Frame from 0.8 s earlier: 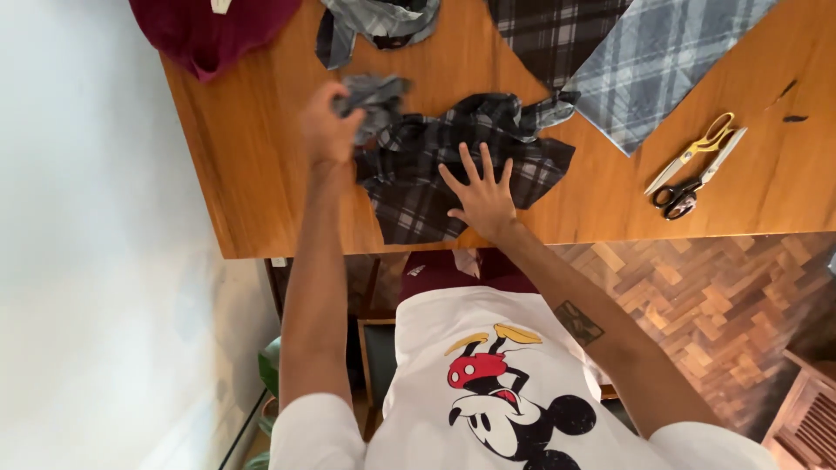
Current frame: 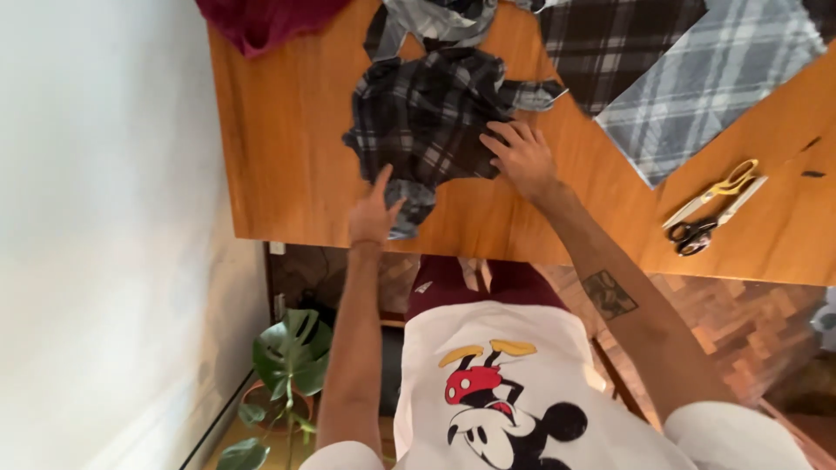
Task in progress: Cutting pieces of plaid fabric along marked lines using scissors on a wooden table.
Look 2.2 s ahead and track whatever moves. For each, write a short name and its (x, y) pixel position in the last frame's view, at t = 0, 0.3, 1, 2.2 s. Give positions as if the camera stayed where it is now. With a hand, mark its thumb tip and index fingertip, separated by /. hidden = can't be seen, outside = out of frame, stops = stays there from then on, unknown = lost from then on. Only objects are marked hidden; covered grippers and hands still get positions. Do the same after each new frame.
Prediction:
dark plaid fabric piece: (431, 120) (437, 140) (468, 177) (468, 177)
small gray-blue plaid fabric piece: (409, 208) (366, 204) (534, 272) (712, 287)
left hand: (403, 201)/(388, 166) (368, 201)/(363, 154) (515, 261)/(528, 257) (647, 278)/(650, 268)
right hand: (494, 163)/(483, 140) (510, 176)/(498, 142) (567, 273)/(545, 250) outside/(828, 276)

